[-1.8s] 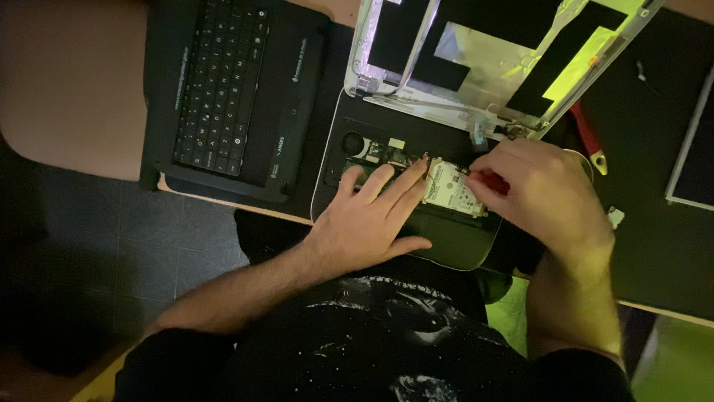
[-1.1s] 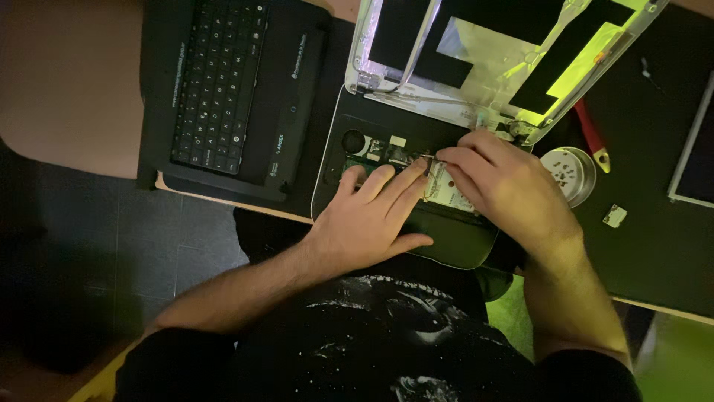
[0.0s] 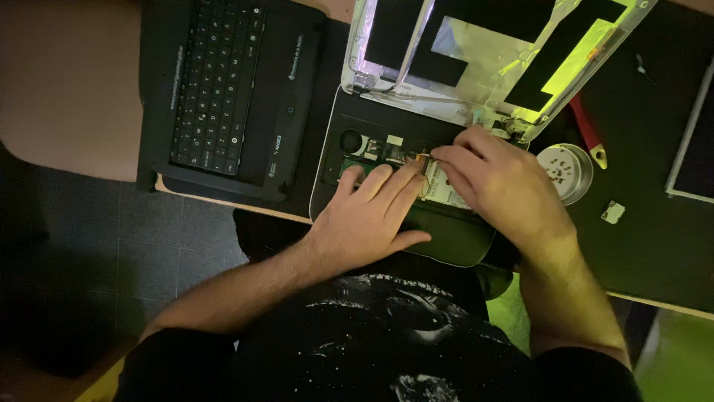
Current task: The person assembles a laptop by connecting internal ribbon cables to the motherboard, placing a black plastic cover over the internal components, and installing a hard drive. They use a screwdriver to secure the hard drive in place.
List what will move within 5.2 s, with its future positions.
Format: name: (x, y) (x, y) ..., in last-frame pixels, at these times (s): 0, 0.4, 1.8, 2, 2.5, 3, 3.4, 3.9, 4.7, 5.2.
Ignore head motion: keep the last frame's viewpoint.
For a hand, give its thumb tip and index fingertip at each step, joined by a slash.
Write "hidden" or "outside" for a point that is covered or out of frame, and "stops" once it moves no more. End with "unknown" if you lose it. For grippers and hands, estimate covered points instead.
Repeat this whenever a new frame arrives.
red-orange screwdriver: hidden hidden (527, 218) (529, 220) (541, 231) stops
small white-labelled circuit card: (612, 211) (612, 211) (612, 211) (612, 211) (620, 208) (553, 211) (493, 214) (411, 217) stops
left hand: (430, 237)/(419, 176) (429, 236)/(420, 178) (421, 190)/(414, 196) (411, 189)/(406, 192) (419, 215)/(415, 215) (406, 210)/(404, 214) (417, 231)/(399, 222) (407, 212)/(408, 213) (397, 221)/(398, 232) (399, 219)/(398, 233)
right hand: (443, 166)/(440, 150) (444, 163)/(442, 152) (530, 219)/(533, 217) (531, 223)/(536, 222) (613, 213)/(624, 202) (609, 219)/(627, 214) (438, 228)/(455, 228) (412, 222)/(421, 210) (408, 238)/(418, 227) (417, 232)/(423, 227)

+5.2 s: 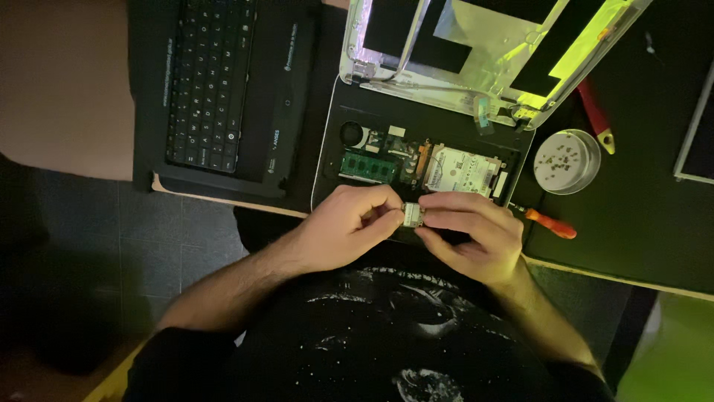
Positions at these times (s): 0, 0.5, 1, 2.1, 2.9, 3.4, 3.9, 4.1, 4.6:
small white-labelled circuit card: (412, 214) (410, 210) (418, 174) (410, 171) (410, 170) (411, 170) (417, 169) stops
left hand: (398, 211)/(398, 225) (396, 207)/(395, 217) (384, 176)/(382, 189) (383, 176)/(377, 191) (387, 182)/(384, 188) (396, 177)/(395, 181) (407, 187)/(413, 169) (412, 195)/(413, 173) (415, 195)/(411, 173)
right hand: (417, 224)/(423, 219) (413, 217)/(421, 214) (423, 177)/(441, 179) (416, 175)/(433, 179) (414, 175)/(430, 173) (419, 173)/(428, 168) (426, 177)/(433, 168) (448, 173)/(450, 176) (430, 177)/(438, 172)

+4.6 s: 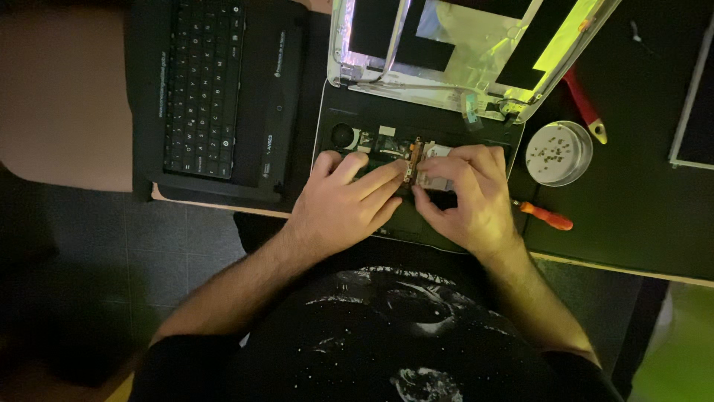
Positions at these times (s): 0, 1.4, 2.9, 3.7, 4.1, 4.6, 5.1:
red-orange screwdriver: (539, 213) (539, 213) (539, 213) (539, 213) (524, 206) (592, 204) (585, 185)
left hand: (406, 196)/(402, 174) (403, 206)/(400, 177) (405, 211)/(403, 175) (410, 203)/(411, 173) (412, 198)/(410, 175) (402, 194)/(407, 175) (408, 193)/(408, 173)
right hand: (422, 177)/(428, 172) (415, 174)/(425, 168) (415, 175)/(424, 174) (483, 214)/(487, 217) (537, 205)/(545, 201) (598, 200)/(605, 198) (576, 166)/(596, 177)

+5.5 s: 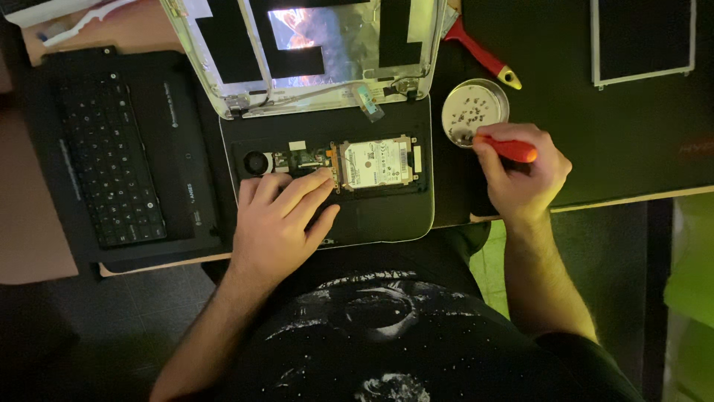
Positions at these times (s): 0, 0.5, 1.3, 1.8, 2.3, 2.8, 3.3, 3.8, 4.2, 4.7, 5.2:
red-orange screwdriver: (502, 146) (547, 135) (562, 142) (550, 132) (537, 112) (543, 134) (546, 138) (521, 142) (520, 145) (531, 147) (509, 141)
right hand: (468, 138)/(495, 139) (542, 124)/(550, 123) (537, 130)/(556, 131) (524, 121)/(552, 116) (517, 105)/(540, 103) (533, 123)/(546, 122) (527, 146)/(525, 129) (499, 152)/(502, 138) (498, 154)/(501, 137) (516, 157)/(509, 137) (489, 152)/(491, 135)

